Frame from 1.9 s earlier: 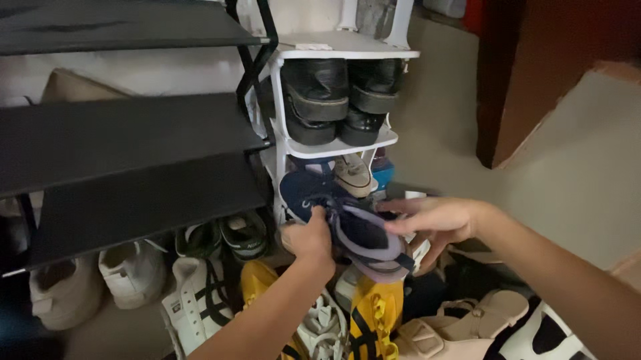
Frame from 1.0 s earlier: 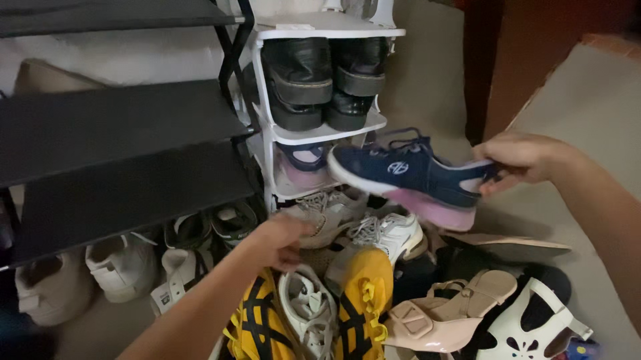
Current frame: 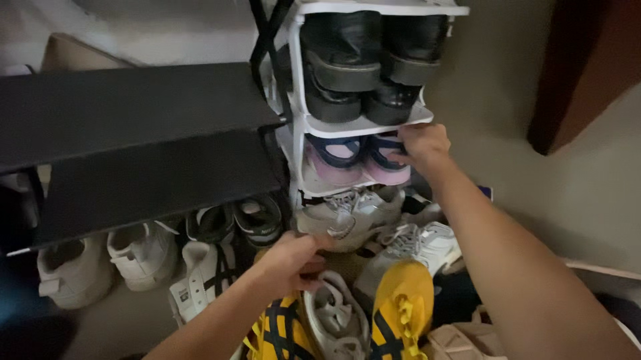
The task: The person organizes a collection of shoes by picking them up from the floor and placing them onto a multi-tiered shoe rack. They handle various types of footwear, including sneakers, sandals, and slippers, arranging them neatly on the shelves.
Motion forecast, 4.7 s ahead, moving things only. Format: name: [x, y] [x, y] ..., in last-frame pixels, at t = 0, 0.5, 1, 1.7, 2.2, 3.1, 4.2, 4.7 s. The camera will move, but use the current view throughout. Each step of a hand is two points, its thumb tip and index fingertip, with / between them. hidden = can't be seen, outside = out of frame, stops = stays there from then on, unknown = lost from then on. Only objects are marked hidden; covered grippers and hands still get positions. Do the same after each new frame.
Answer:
silver-grey chunky sneaker: [416, 250] [416, 250] [416, 250] [432, 246] [368, 211] [285, 260] [285, 270] [279, 271]
left hand: [334, 242]/[316, 242] [331, 243]/[324, 241] [328, 246]/[325, 244] [322, 269]/[317, 253] [300, 242]/[298, 257] [292, 261]/[306, 268] [291, 269]/[296, 277] [286, 268]/[296, 280]
right hand: [400, 129]/[403, 126] [415, 130]/[406, 129] [420, 186]/[426, 187] [466, 202]/[472, 198] [433, 144]/[448, 147] [393, 212]/[397, 194] [386, 229]/[387, 202] [389, 231]/[395, 220]

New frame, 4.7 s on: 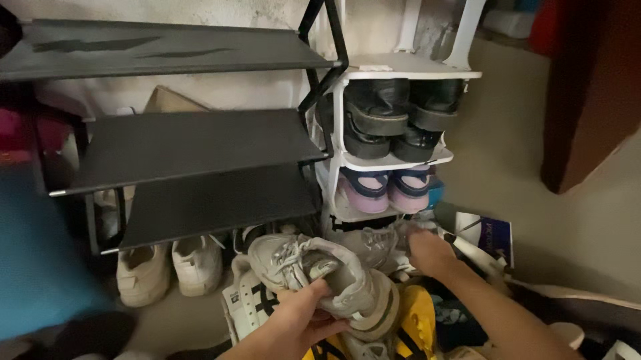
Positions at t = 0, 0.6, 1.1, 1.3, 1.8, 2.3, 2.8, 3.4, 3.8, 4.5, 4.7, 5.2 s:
silver-grey chunky sneaker: [322, 280] [303, 288] [225, 274] [236, 265] [277, 216] [282, 194] [281, 193] [296, 190] [297, 183] [291, 182] stops
silver-grey chunky sneaker: [376, 248] [388, 238] [371, 258] [378, 278] [381, 274] [376, 270] [378, 273] [376, 271] [378, 272] [264, 237] [252, 236] [241, 241]
left hand: [326, 280]/[333, 292] [297, 299]/[305, 289] [214, 276]/[214, 274] [224, 267]/[227, 264] [266, 213]/[260, 206] [281, 181]/[239, 180] [287, 172]/[262, 189] [288, 166]/[288, 176] [286, 181]/[285, 186] [267, 235]/[257, 255] [274, 239]/[237, 262] [281, 247]/[254, 269]
right hand: [412, 257]/[418, 248] [412, 221]/[424, 211] [374, 221]/[380, 206] [380, 242]/[391, 235] [383, 248]/[393, 243] [378, 251]/[390, 243] [375, 257]/[390, 245] [375, 257]/[391, 247] [375, 255]/[392, 245] [273, 202]/[280, 200] [262, 202]/[272, 202] [240, 221]/[254, 223]

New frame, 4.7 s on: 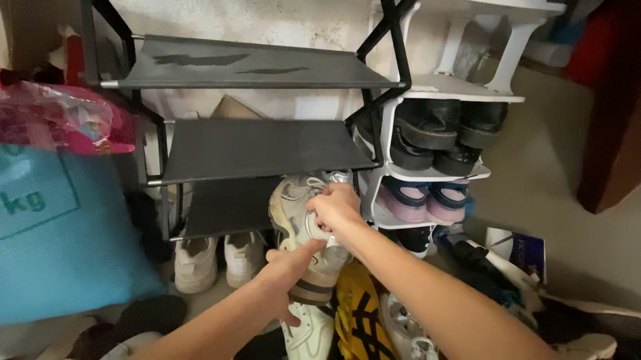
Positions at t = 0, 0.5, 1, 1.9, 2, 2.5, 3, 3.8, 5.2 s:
silver-grey chunky sneaker: [309, 235] [299, 239] [289, 226] [298, 193] [297, 194] stops
left hand: [325, 239]/[283, 260] [329, 248]/[296, 268] [290, 235]/[287, 243] [308, 188]/[274, 196] [305, 187]/[274, 193] [293, 203]/[272, 192] [268, 267]/[266, 255] outside outside
right hand: [308, 204]/[318, 205] [290, 221]/[303, 224] [388, 266]/[399, 249] [409, 286]/[396, 285] [410, 285]/[397, 285] [403, 282]/[397, 272] [351, 281]/[348, 265] [322, 315]/[316, 297] [312, 308]/[304, 284]

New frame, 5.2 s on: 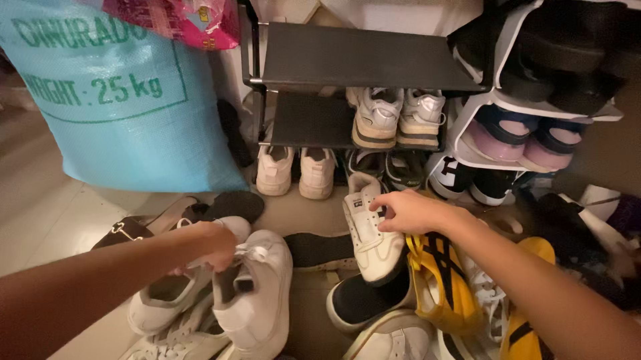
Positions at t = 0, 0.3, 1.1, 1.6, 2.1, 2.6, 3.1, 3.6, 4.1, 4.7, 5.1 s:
plain white lace-up sneaker: [255, 293] [256, 291] [286, 235] [316, 183] [298, 159] [296, 167] [287, 172] [316, 157] [292, 130] [283, 133] [326, 128]
plain white lace-up sneaker: [180, 282] [185, 279] [329, 186] [367, 161] [343, 156] [343, 154] [386, 186] [397, 229] [398, 227] [401, 229] [395, 233]
left hand: [200, 273]/[204, 266] [205, 270]/[209, 264] [285, 198]/[302, 182] [318, 144]/[331, 138] [307, 123]/[316, 107] [297, 147]/[288, 119] [307, 108]/[279, 115] [345, 138]/[330, 133] [288, 131]/[290, 129] [285, 142]/[272, 113] [323, 132]/[314, 120]
right hand: [380, 230]/[373, 209] [384, 228]/[379, 208] [381, 214]/[375, 186] [387, 199]/[398, 206] [350, 184]/[350, 201] [348, 177]/[348, 197] [443, 193]/[429, 204] [462, 224]/[456, 234] [464, 225]/[454, 239] [464, 226]/[453, 237] [460, 231]/[451, 241]

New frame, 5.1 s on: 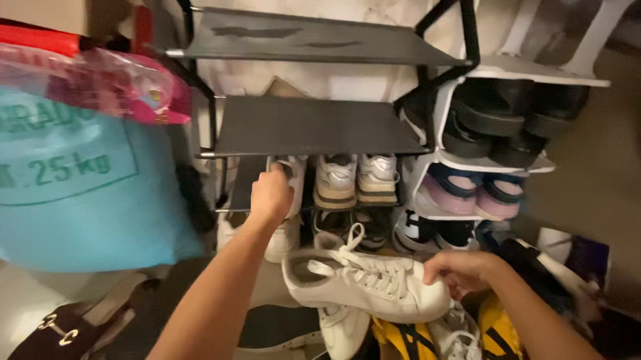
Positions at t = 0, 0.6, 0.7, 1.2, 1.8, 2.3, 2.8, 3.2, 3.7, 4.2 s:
plain white lace-up sneaker: [366, 284] [350, 277] [348, 276] [283, 267] [232, 199] [259, 183] stops
white sneaker with black stripes: [345, 328] [345, 328] [345, 328] [345, 328] [345, 328] [345, 328] [345, 328] [345, 328] [339, 298] [323, 303]
left hand: [284, 188]/[275, 176] [308, 263]/[298, 255] [299, 286]/[300, 259] [247, 270]/[251, 262] [219, 183]/[209, 200] [260, 166]/[239, 156] [265, 194]/[255, 165] [256, 246]/[257, 228] [329, 261]/[325, 248] [323, 252]/[311, 253]
right hand: [427, 277]/[420, 288] [403, 236]/[399, 240] [396, 226]/[392, 229] [380, 211]/[394, 227] [373, 231]/[384, 242] [383, 244]/[392, 256] [385, 244]/[389, 251] [381, 256]/[388, 257] [398, 267]/[413, 267] [439, 261]/[463, 265]

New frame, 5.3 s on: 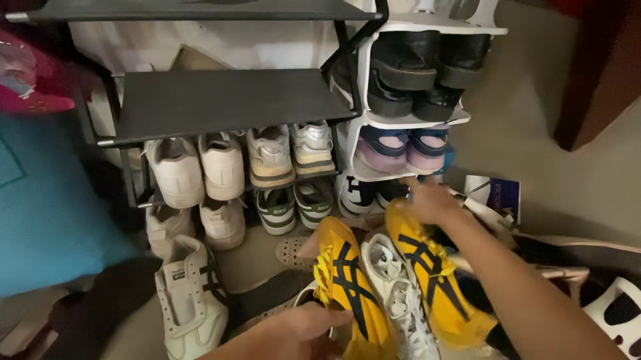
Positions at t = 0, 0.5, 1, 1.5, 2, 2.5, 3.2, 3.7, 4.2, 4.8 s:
yellow sneaker with black stripes: [347, 287] [333, 259] [311, 251] [305, 245] [313, 211] [345, 149] [362, 28] outside outside [405, 15]
yellow sneaker with black stripes: [437, 272] [440, 278] [405, 233] [411, 244] [411, 217] [450, 161] outside outside outside outside
left hand: [352, 318]/[356, 331] [329, 249]/[318, 253] [315, 279]/[292, 294] [302, 265]/[295, 270] [295, 219]/[289, 210] [346, 141]/[335, 153] [342, 11]/[344, 34] outside/[408, 9] outside [430, 43]/[410, 31]
right hand: [399, 207]/[405, 182] [405, 259]/[420, 251] [385, 219]/[403, 200] [429, 272]/[440, 259] [411, 230]/[431, 214] [445, 171]/[441, 130] outside outside outside [478, 77]/[494, 48]

